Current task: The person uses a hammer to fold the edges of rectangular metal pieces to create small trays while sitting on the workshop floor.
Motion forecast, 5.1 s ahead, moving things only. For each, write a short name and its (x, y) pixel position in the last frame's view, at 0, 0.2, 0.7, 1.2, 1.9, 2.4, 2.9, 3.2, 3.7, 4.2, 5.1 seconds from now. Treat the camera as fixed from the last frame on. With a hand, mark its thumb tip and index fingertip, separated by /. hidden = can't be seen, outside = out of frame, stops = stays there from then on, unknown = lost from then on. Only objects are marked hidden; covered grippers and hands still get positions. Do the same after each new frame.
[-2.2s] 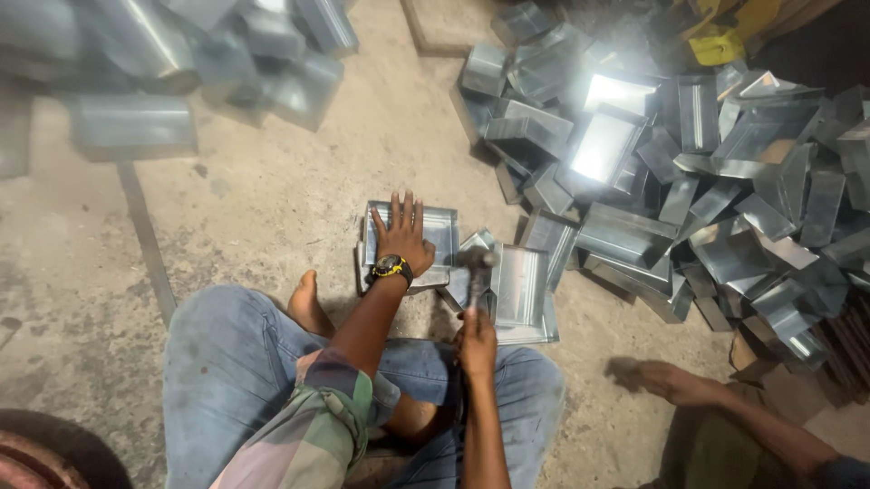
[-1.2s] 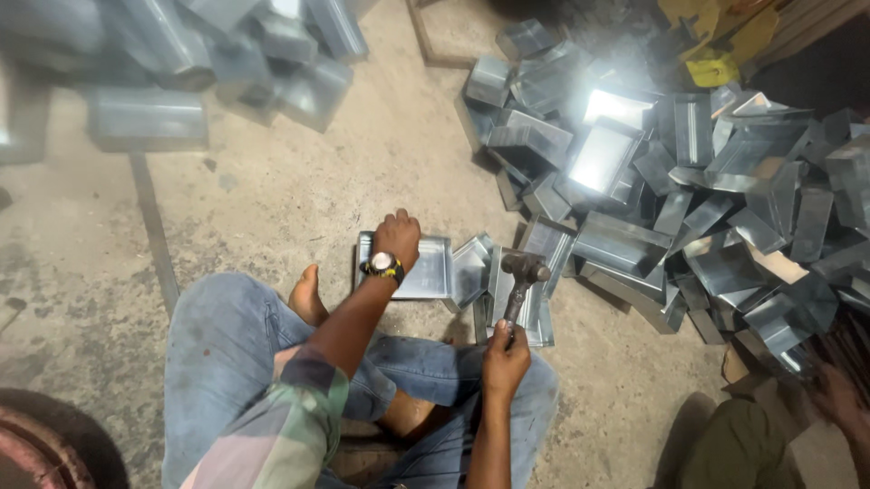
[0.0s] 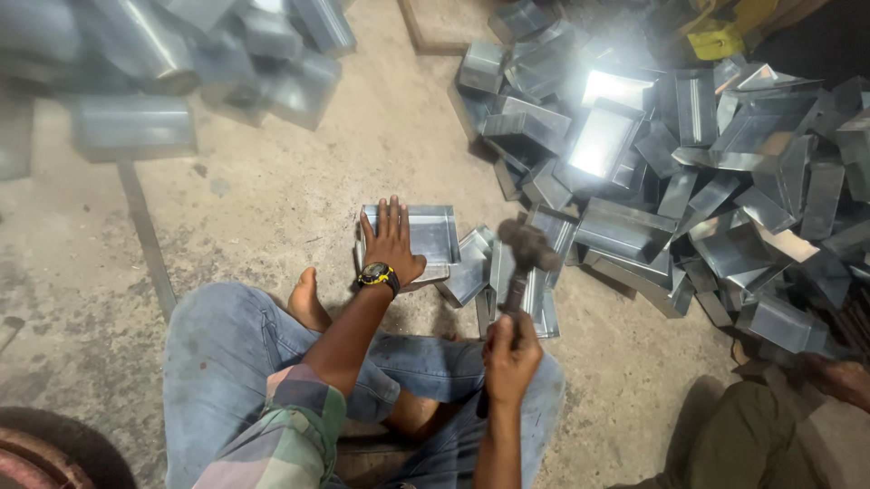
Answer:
ball-peen hammer: (518, 283) (542, 268) (496, 268) (615, 323) (475, 278) (483, 278) (536, 303) (479, 276) (655, 312) (594, 271) (448, 261)
shiny sheet-metal tray: (408, 239) (406, 249) (406, 249) (403, 251) (402, 246) (400, 246) (418, 305) (414, 297) (440, 247) (440, 240) (435, 242)
left hand: (417, 257)/(400, 203) (409, 271)/(393, 215) (397, 222)/(400, 222) (410, 256)/(409, 237) (406, 245)/(408, 235) (399, 238)/(401, 232) (411, 283)/(420, 308) (400, 274)/(404, 282) (395, 263)/(390, 240) stops
right hand: (502, 316)/(497, 309) (512, 299)/(509, 284) (490, 293)/(484, 296) (564, 344)/(551, 322) (479, 301)/(477, 302) (482, 315)/(475, 319) (506, 332)/(522, 307) (471, 317)/(478, 296) (592, 331)/(623, 307) (560, 316)/(568, 280) (450, 298)/(459, 268)

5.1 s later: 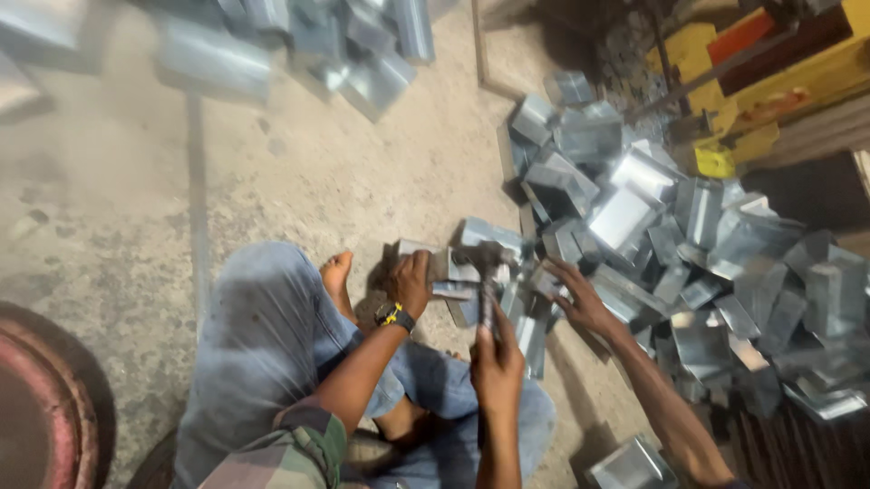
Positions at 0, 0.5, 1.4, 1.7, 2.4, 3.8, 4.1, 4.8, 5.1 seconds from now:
ball-peen hammer: (487, 292) (537, 315) (515, 339) (521, 334) (537, 322) (540, 328) (471, 301) (468, 282) (451, 290)
shiny sheet-metal tray: (462, 270) (450, 273) (457, 274) (448, 274) (434, 270) (448, 266) (453, 271) stops
left hand: (423, 277)/(425, 256) (408, 274)/(415, 248) (414, 269)/(428, 246) (451, 265)/(458, 258) (384, 260)/(389, 240) (399, 267)/(396, 242) (401, 263)/(399, 240) (405, 262)/(403, 245) (406, 265)/(405, 249)
right hand: (481, 326)/(493, 302) (519, 339)/(543, 318) (506, 359)/(516, 343) (510, 354)/(518, 339) (511, 345)/(534, 327) (513, 359)/(540, 331) (467, 324)/(486, 301) (474, 314)/(486, 284) (460, 320)/(477, 289)

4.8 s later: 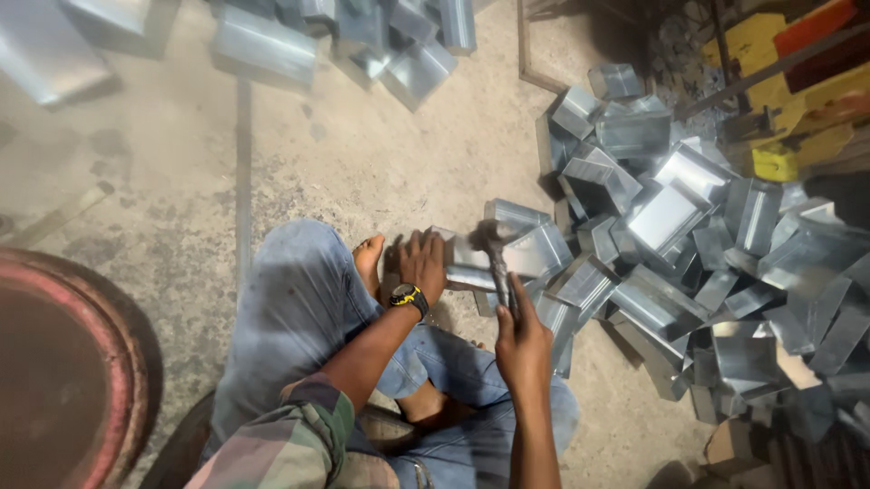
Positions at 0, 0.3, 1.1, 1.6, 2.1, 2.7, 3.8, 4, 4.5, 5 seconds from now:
ball-peen hammer: (499, 272) (481, 279) (548, 324) (563, 336) (557, 332) (723, 439) (530, 300) (562, 327) (579, 342) (621, 338)
shiny sheet-metal tray: (487, 265) (491, 262) (486, 257) (463, 258) (468, 269) (472, 260) (471, 254) (471, 256) (470, 254) (519, 261)
left hand: (437, 251)/(436, 233) (438, 254)/(438, 237) (447, 242)/(440, 230) (498, 279)/(508, 251) (476, 274)/(476, 250) (481, 264)/(480, 250) stops
right hand: (503, 304)/(518, 275) (489, 309)/(508, 279) (529, 348)/(556, 333) (539, 353)/(562, 343) (541, 355)/(561, 341) (666, 416)/(641, 386) (523, 333)/(541, 313) (540, 355)/(561, 335) (552, 371)/(576, 354) (581, 375)/(618, 353)

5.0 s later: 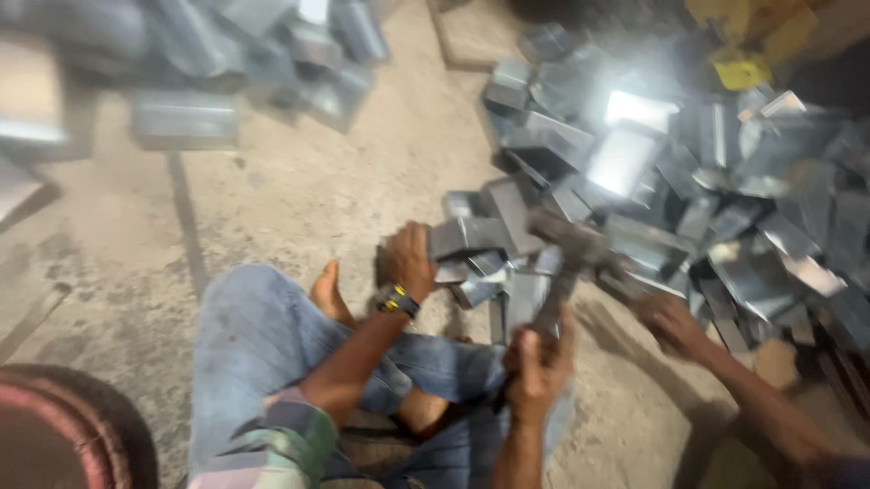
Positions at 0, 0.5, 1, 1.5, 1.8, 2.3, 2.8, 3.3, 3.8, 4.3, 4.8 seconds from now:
ball-peen hammer: (560, 288) (452, 257) (481, 278) (498, 319) (491, 324) (486, 325) (482, 333) (487, 336) (481, 338) (503, 319) (508, 311)
shiny sheet-metal tray: (465, 242) (449, 247) (451, 252) (418, 279) (390, 186) hidden hidden hidden hidden hidden hidden
dull grey sheet-metal tray: (513, 213) (513, 213) (513, 213) (513, 213) (513, 213) (513, 213) (513, 213) (527, 225) (438, 248) (434, 250) (444, 256)
rectangular steel anvil block: (426, 261) (426, 261) (426, 261) (426, 261) (426, 261) (426, 261) (436, 262) (440, 272) stops
left hand: (426, 250)/(422, 236) (419, 255)/(419, 239) (424, 264)/(421, 248) (409, 262)/(400, 267) (366, 173)/(370, 186) (383, 200)/(374, 218) (412, 238)/(395, 230) (513, 222)/(527, 217) (451, 268)/(451, 269) (461, 249)/(449, 207) (455, 252)/(451, 210)
right hand: (530, 335)/(564, 303) (465, 300)/(476, 263) (478, 321)/(493, 292) (487, 345)/(502, 329) (481, 343)/(492, 325) (471, 348)/(485, 330) (469, 357)/(488, 339) (473, 357)/(491, 338) (471, 357)/(487, 341) (492, 356)/(507, 335) (494, 341)/(507, 321)

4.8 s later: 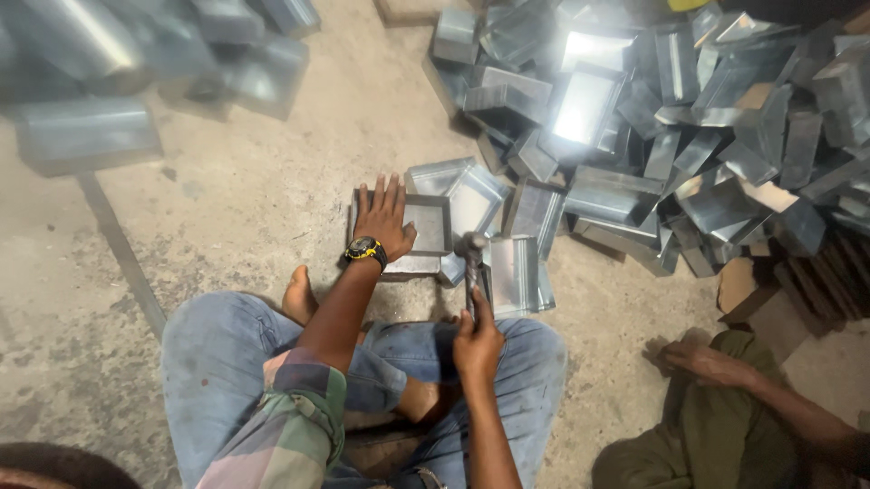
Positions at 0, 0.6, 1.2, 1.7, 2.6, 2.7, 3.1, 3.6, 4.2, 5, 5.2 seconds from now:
ball-peen hammer: (473, 277) (473, 243) (484, 263) (509, 278) (455, 263) (464, 266) (462, 254) (498, 256) (465, 236) (514, 259) (468, 265)
dull grey sheet-metal tray: (402, 225) (387, 242) (401, 228) (391, 215) (388, 221) (388, 230) (384, 238) (388, 212) (382, 223) (384, 222) (396, 219)
left hand: (410, 224)/(397, 180) (395, 251)/(388, 199) (391, 240)/(390, 215) (415, 230)/(403, 173) (411, 240)/(402, 186) (410, 248)/(402, 192) (397, 247)/(395, 204) (398, 223)/(403, 200) (397, 226)/(396, 205) (336, 221)/(310, 190) (362, 236)/(356, 203)
right hand: (464, 309)/(474, 287) (462, 279)/(476, 256) (474, 294)/(489, 272) (488, 323)/(512, 297) (452, 303)/(464, 277) (460, 301)/(474, 274) (456, 280)/(472, 258) (483, 276)/(484, 268) (458, 253)/(462, 263) (493, 275)/(483, 283) (451, 288)/(443, 284)

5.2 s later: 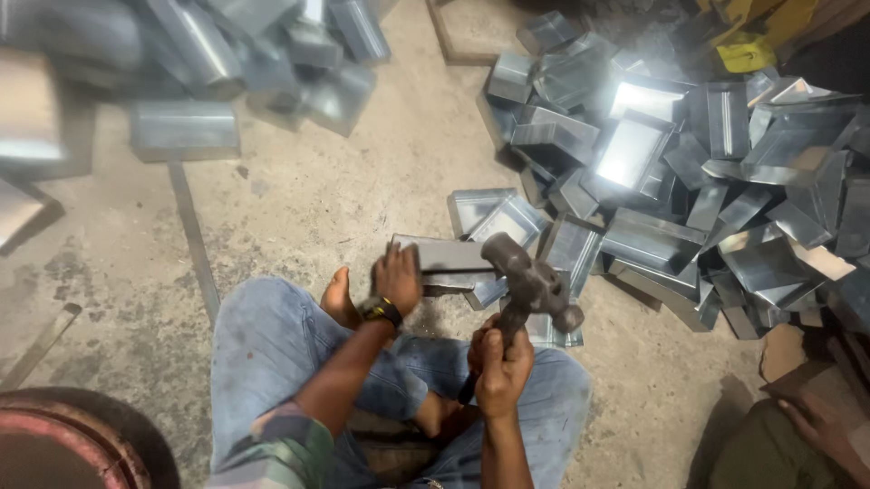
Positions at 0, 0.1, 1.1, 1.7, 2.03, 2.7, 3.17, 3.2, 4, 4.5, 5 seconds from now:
ball-peen hammer: (515, 312) (509, 310) (468, 296) (563, 283) (549, 305) (684, 387) (516, 297) (518, 297) (686, 382) (513, 300) (539, 315)
dull grey sheet-metal tray: (440, 262) (445, 263) (470, 269) (474, 267) (464, 263) (425, 269) stops
left hand: (409, 273)/(409, 242) (416, 271)/(412, 246) (416, 275)/(410, 248) (479, 252)/(483, 244) (436, 257)/(436, 222) (437, 278)/(434, 255) (429, 271)/(430, 256) (428, 270)/(430, 257) (427, 268)/(430, 258) stops
right hand: (496, 331)/(488, 327) (484, 331)/(477, 323) (455, 313)/(459, 318) (543, 305)/(544, 304) (535, 325)/(531, 331) (615, 355)/(589, 343) (501, 313)/(499, 317) (501, 313)/(499, 316) (616, 351)/(595, 339) (500, 322)/(498, 326) (520, 328)/(511, 323)

